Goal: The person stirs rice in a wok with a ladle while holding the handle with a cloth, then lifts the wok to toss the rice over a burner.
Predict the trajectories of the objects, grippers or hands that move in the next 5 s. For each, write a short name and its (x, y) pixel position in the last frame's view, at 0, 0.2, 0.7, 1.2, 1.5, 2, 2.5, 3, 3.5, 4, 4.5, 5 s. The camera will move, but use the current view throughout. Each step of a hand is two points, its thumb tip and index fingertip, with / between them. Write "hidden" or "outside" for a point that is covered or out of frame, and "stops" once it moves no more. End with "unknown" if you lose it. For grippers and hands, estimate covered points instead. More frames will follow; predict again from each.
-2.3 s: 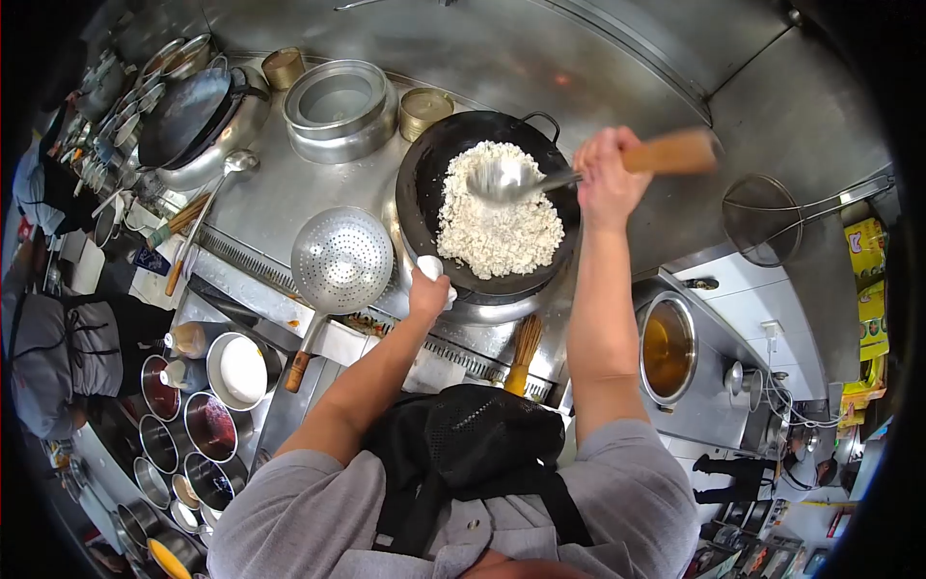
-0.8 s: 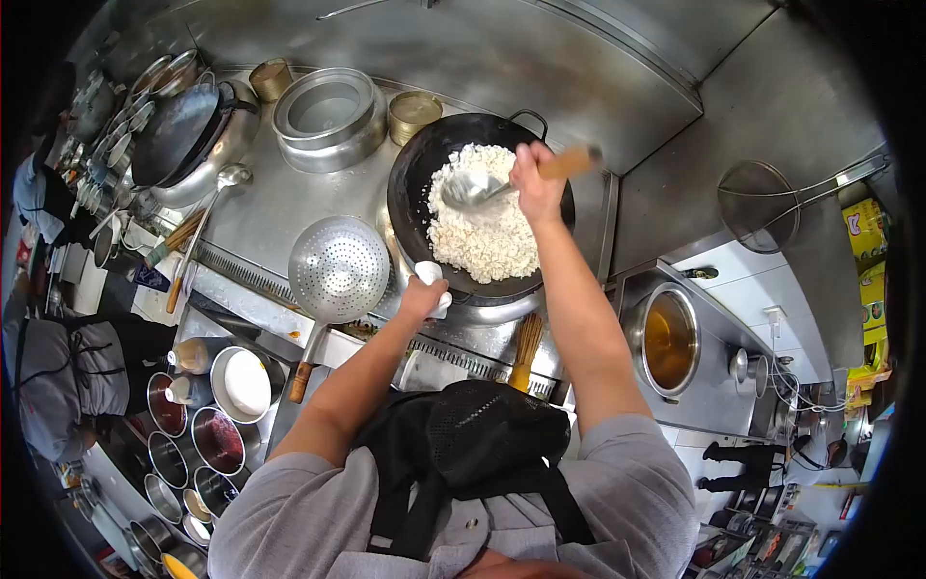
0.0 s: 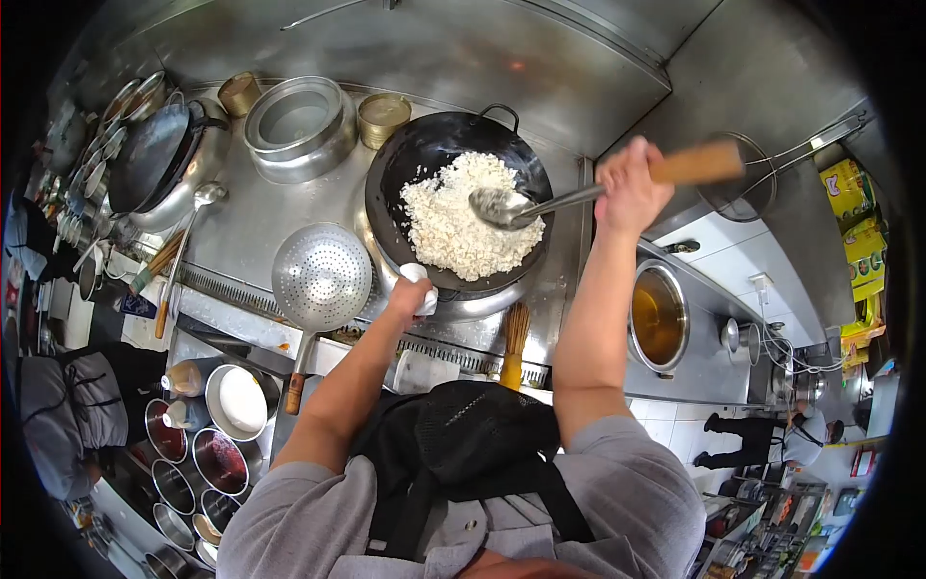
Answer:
metal ladle with wooden handle: (582, 195) (536, 178) (576, 188) (527, 223) (526, 216) (516, 212) (574, 178) (526, 170) (511, 196) (560, 151) (491, 174) (549, 148)
white rice: (466, 217) (471, 216) (461, 212) (449, 211) (437, 207) (449, 198) (452, 201) (456, 208) (452, 204) (449, 210) (446, 218) (455, 220)
right hand: (614, 130)/(611, 146) (573, 128)/(571, 138) (607, 135)/(602, 155) (541, 161)/(548, 173) (533, 155)/(542, 183) (538, 166)/(538, 180) (616, 101)/(610, 112) (546, 131)/(546, 151) (517, 139)/(523, 158) (592, 102)/(589, 115) (487, 115)/(498, 136) (583, 107)/(585, 125)

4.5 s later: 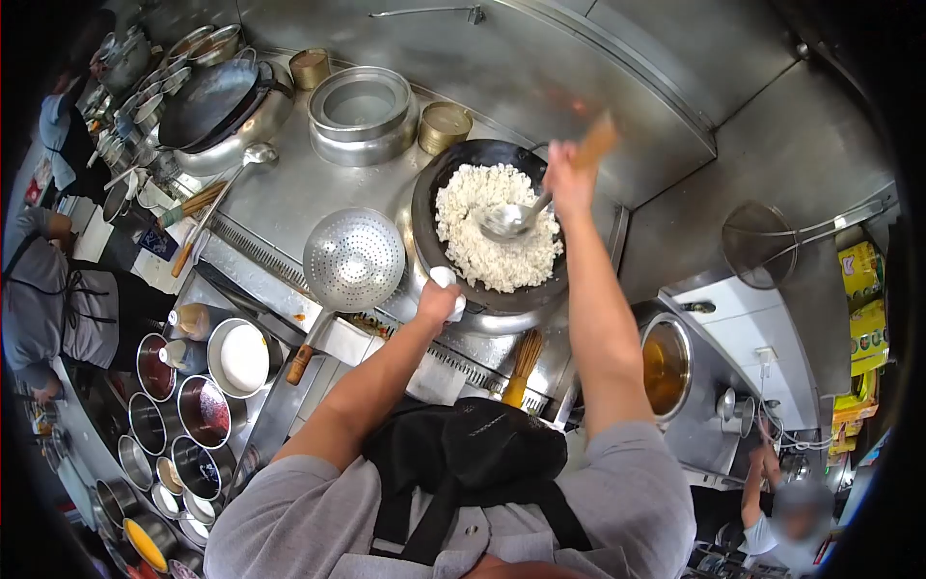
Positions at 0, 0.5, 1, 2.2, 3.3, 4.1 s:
metal ladle with wooden handle: (546, 197) (603, 184) (596, 228) (592, 220) (574, 251) (580, 217)
white rice: (496, 227) (506, 230) (492, 234) (479, 238) (508, 224) (506, 223)
right hand: (553, 142)/(560, 164) (640, 154)/(638, 170) (644, 183)/(635, 203) (643, 156)/(638, 170) (591, 211)/(589, 230) (605, 167)/(607, 177)

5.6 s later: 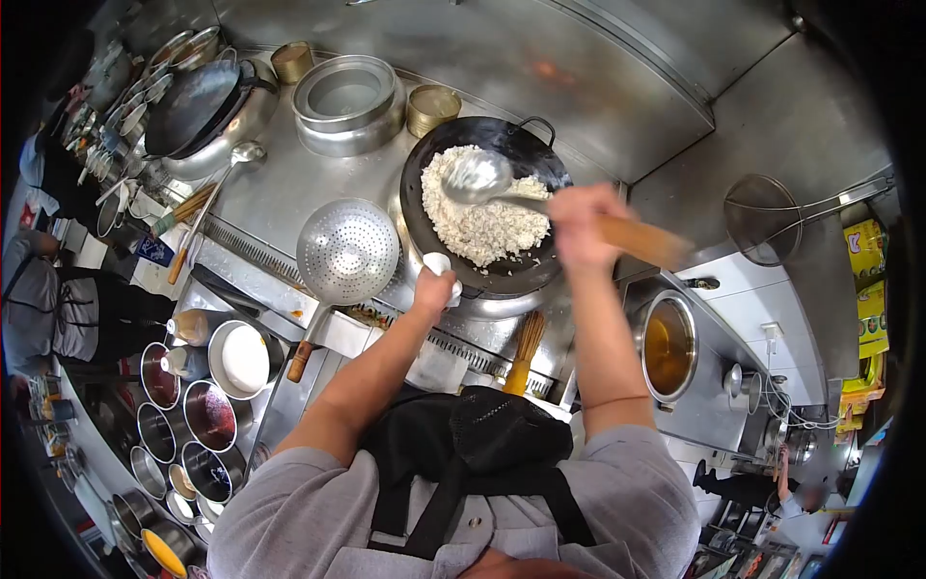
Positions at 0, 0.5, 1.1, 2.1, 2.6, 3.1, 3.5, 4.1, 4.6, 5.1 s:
black wok: (486, 206) (484, 212) (476, 215) (480, 227) (451, 255) (436, 270) (471, 231) (495, 223) stops
metal ladle with wooden handle: (547, 207) (524, 184) (520, 180) (559, 217) (569, 187) (573, 195) (648, 193) (551, 213) (513, 201) (576, 209)
white cloth: (440, 269) (439, 270) (439, 268) (444, 279) (410, 327) (403, 340) (427, 290) (321, 352) (360, 346) (379, 317)
left hand: (451, 268)/(447, 263) (453, 273)/(435, 273) (452, 267)/(434, 267) (455, 276)/(453, 280) (422, 332)/(424, 326) (420, 332)/(421, 326) (439, 278)/(440, 280) (332, 343)/(333, 340) (371, 342)/(368, 333) (395, 316)/(394, 312)
right hand: (582, 192)/(577, 208) (508, 134)/(522, 149) (530, 109)/(540, 127) (603, 145)/(605, 166) (623, 108)/(625, 125) (637, 107)/(636, 129) (750, 65)/(746, 98) (575, 148)/(577, 165) (502, 167)/(510, 182) (608, 138)/(599, 155)

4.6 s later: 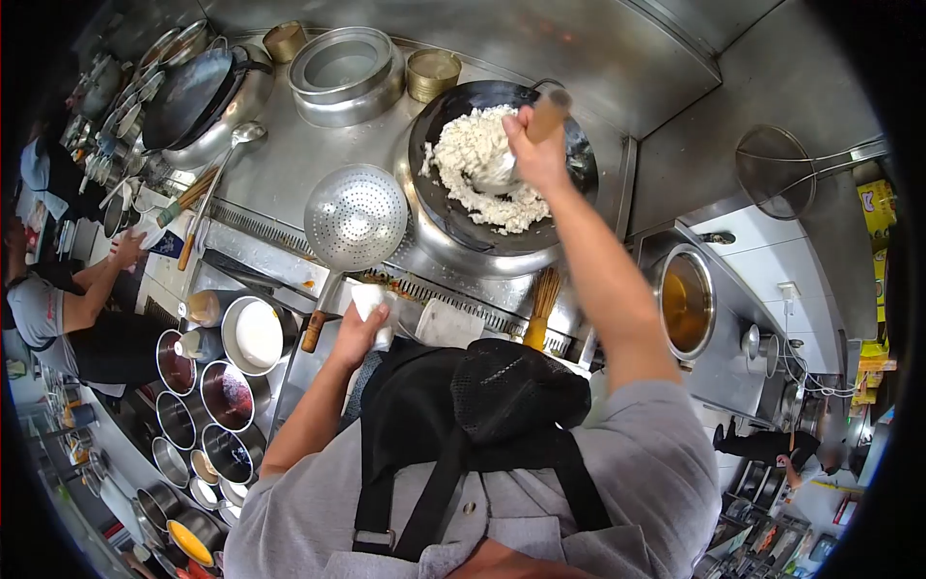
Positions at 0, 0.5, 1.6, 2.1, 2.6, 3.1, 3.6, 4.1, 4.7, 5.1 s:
black wok: (502, 168) (502, 168) (496, 148) (494, 152) (493, 153) (496, 155) (500, 150) (514, 149) (496, 147) (485, 163)
metal ladle with wooden handle: (518, 149) (583, 150) (549, 113) (520, 150) (538, 128) (522, 110) (594, 168) (583, 144) (545, 110) (562, 151)
white cloth: (372, 308) (389, 277) (449, 227) (449, 227) (451, 228) (450, 229) (451, 228) (452, 228) (449, 225) (455, 235)
white rice: (482, 168) (497, 158) (488, 144) (491, 154) (496, 153) (494, 170) (507, 146) (510, 156) (501, 166) (493, 169)
left hand: (383, 303)/(379, 295) (406, 274)/(405, 271) (462, 227)/(454, 223) (463, 228)/(448, 224) (463, 227)/(449, 225) (463, 229)/(450, 225) (462, 226)/(452, 220) (466, 231)/(463, 229) (463, 225)/(456, 222) (469, 227)/(467, 233)
right hand: (504, 115)/(514, 130) (610, 77)/(603, 96) (536, 42)/(550, 62) (532, 131)/(543, 151) (525, 68)/(535, 92) (526, 79)/(534, 105) (611, 106)/(617, 125) (622, 100)/(617, 114) (561, 85)/(561, 95) (587, 91)/(589, 109)

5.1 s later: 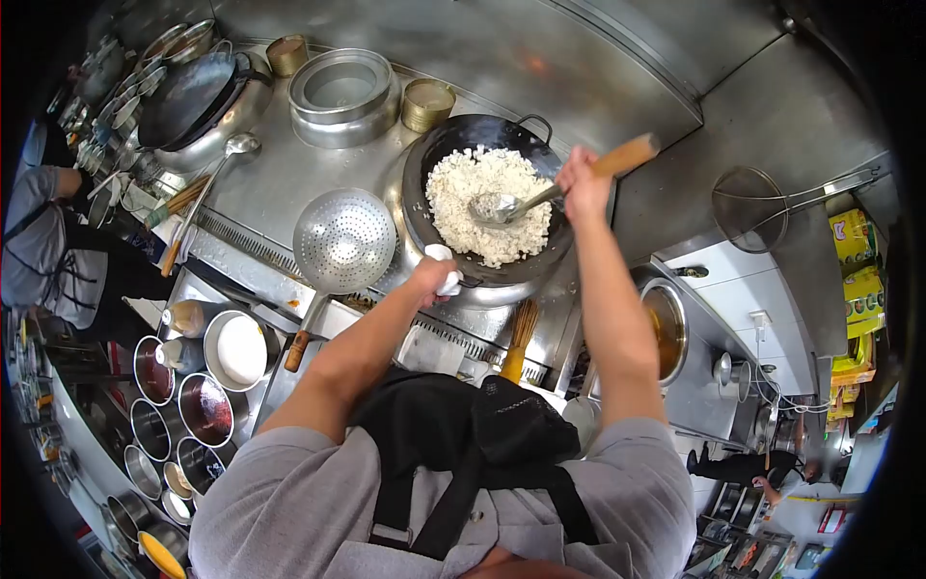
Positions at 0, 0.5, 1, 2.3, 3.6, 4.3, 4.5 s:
black wok: (486, 200) (474, 218) (459, 231) (494, 201) (493, 197) (485, 198) (481, 196)
metal ladle with wooden handle: (553, 191) (566, 181) (551, 198) (509, 281) (559, 280) (546, 255) (556, 299)
white cloth: (443, 265) (422, 300) (411, 317) (447, 266) (439, 262) stops
white rice: (488, 204) (475, 209) (489, 182) (489, 221) (481, 204) (477, 193) (471, 194)
left hand: (457, 258)/(454, 263) (435, 304)/(436, 297) (427, 319)/(429, 298) (468, 255)/(465, 263) (456, 255)/(453, 262) stops
right hand: (581, 136)/(581, 152) (604, 125)/(606, 145) (577, 142)/(579, 167) (529, 341)/(525, 294) (575, 350)/(570, 306) (557, 310)/(554, 267) (561, 377)/(563, 334)

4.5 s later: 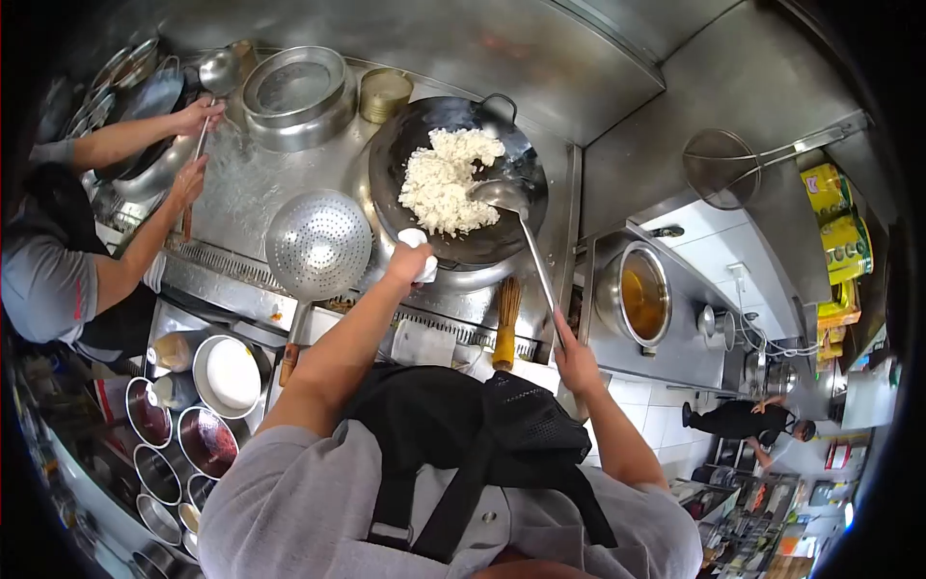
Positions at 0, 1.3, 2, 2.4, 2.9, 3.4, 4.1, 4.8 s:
black wok: (457, 182) (462, 191) (475, 236) (467, 223) (466, 181) stops
metal ladle with wooden handle: (543, 275) (488, 252) (526, 338) (530, 301) (592, 229) (536, 206) (518, 242) (535, 267)
white cloth: (418, 250) (421, 253) (419, 318) (409, 291) (427, 253) (361, 310) (438, 365) (438, 365)
white rice: (447, 181) (458, 177) (460, 250) (484, 206) (472, 185) (476, 182) (476, 195) (470, 189)
left hand: (432, 246)/(430, 249) (436, 244)/(434, 252) (437, 304)/(440, 302) (423, 288)/(422, 283) (443, 245)/(437, 247) (374, 320)/(363, 294) (536, 504)/(553, 505) outside
right hand: (557, 350)/(555, 308) (525, 314)/(505, 271) (566, 394)/(551, 346) (559, 378)/(551, 329) (593, 324)/(595, 281) (547, 284)/(543, 254) (536, 299)/(531, 272) (546, 324)/(542, 297)

